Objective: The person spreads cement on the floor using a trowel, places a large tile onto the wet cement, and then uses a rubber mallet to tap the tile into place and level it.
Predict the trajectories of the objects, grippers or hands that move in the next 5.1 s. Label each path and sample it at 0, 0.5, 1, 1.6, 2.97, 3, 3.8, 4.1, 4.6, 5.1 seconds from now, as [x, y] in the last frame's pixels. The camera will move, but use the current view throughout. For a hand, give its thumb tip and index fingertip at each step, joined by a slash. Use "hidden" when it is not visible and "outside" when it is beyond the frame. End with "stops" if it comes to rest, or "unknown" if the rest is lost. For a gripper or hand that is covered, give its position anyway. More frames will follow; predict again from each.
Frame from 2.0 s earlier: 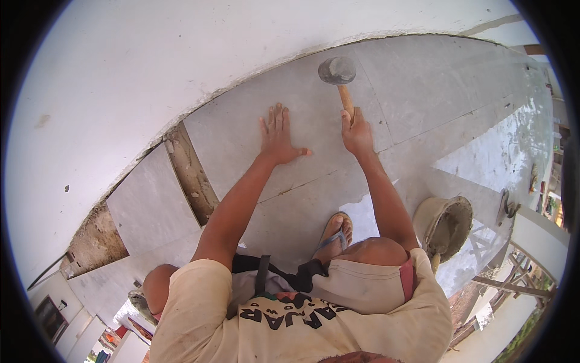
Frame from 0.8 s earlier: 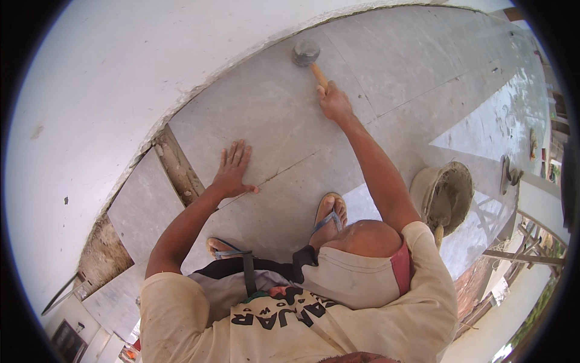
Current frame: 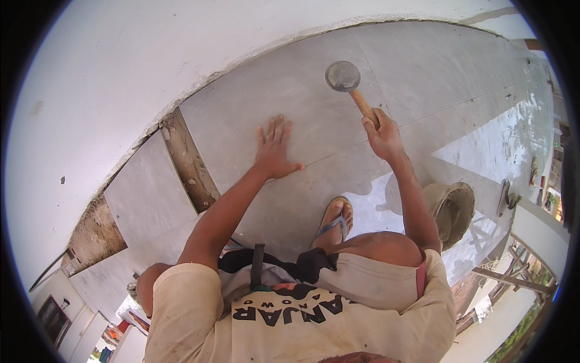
rubber mallet with wooden handle: [355, 93] [356, 104] [373, 96] [351, 83] [336, 60] [336, 60] [337, 62] [323, 64] [269, 108] [284, 119]
right hand: [363, 119]/[370, 120] [354, 129]/[365, 127] [358, 111]/[363, 112] [348, 98]/[355, 102] [337, 76]/[348, 81] [337, 77]/[348, 82] [338, 80]/[348, 84] [327, 84]/[337, 86] [281, 128]/[293, 123] [297, 135]/[308, 132]

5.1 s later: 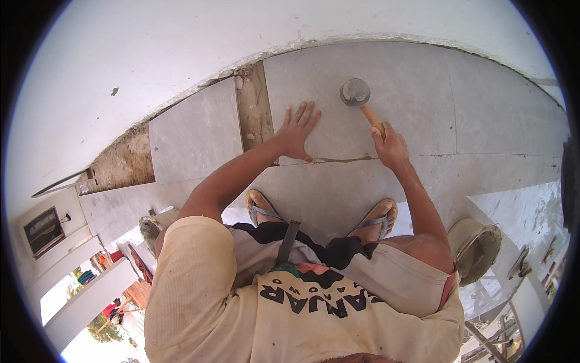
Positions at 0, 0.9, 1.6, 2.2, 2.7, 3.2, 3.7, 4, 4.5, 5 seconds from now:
rubber mallet with wooden handle: [365, 108] [409, 110] [429, 121] [459, 158] [449, 148] [450, 139] [426, 99] [381, 76] [381, 83] [427, 145]
right hand: [373, 127]/[382, 128] [409, 129]/[416, 132] [425, 141]/[424, 148] [451, 170]/[443, 178] [445, 161]/[444, 167] [444, 154]/[444, 161] [422, 121]/[426, 124] [389, 98]/[397, 101] [387, 105]/[391, 111] [422, 163]/[419, 171]

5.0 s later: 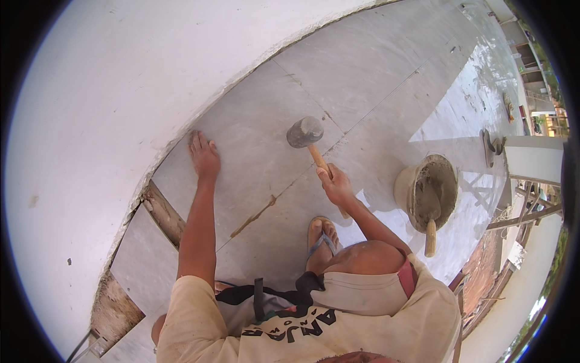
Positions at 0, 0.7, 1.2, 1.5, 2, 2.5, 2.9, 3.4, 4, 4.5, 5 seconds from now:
rubber mallet with wooden handle: [314, 151] [318, 148] [313, 143] [342, 152] [384, 133] [369, 124] [372, 126] [376, 130] [381, 145] [381, 145] [375, 146]
left hand: [215, 141]/[202, 131] [294, 181]/[273, 150] [295, 180]/[272, 149] [298, 178]/[276, 148] [345, 153]/[345, 131] [345, 155]/[345, 133] [345, 154]/[346, 133] [344, 154]/[343, 132] [309, 122]/[304, 100] [308, 108]/[303, 88] [275, 119]/[261, 101]
right hand: [319, 169]/[324, 176] [322, 169]/[330, 168] [321, 164]/[328, 165] [343, 171]/[346, 178] [379, 152]/[377, 164] [368, 144]/[373, 150] [369, 146]/[373, 152] [371, 149]/[375, 155] [377, 163]/[380, 168] [377, 164]/[381, 170] [375, 160]/[376, 169]

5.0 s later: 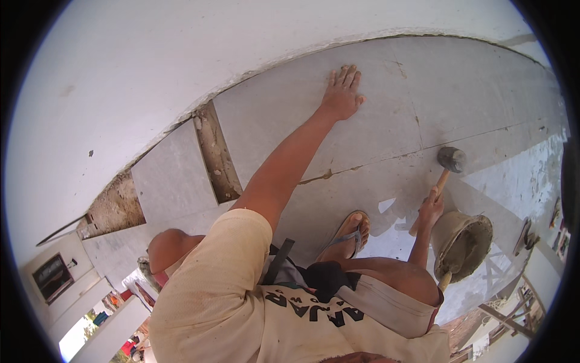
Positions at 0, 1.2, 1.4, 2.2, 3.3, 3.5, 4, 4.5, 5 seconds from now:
rubber mallet with wooden handle: [444, 175] [300, 143] [300, 146] [381, 123] [403, 223] stops
large gray floor tile: [174, 180] [174, 180] [174, 180] [174, 180] [174, 180] [174, 180] [183, 174] [182, 174] [191, 167]
left hand: [366, 97]/[359, 73] [308, 177]/[289, 154] unknown
right hand: [436, 187]/[431, 195] [327, 158]/[336, 148] [322, 158]/[332, 150] [391, 138]/[391, 148] [416, 180]/[424, 178] [313, 157]/[320, 148] [222, 159]/[228, 161] [225, 159]/[225, 161] [247, 145]/[247, 149]

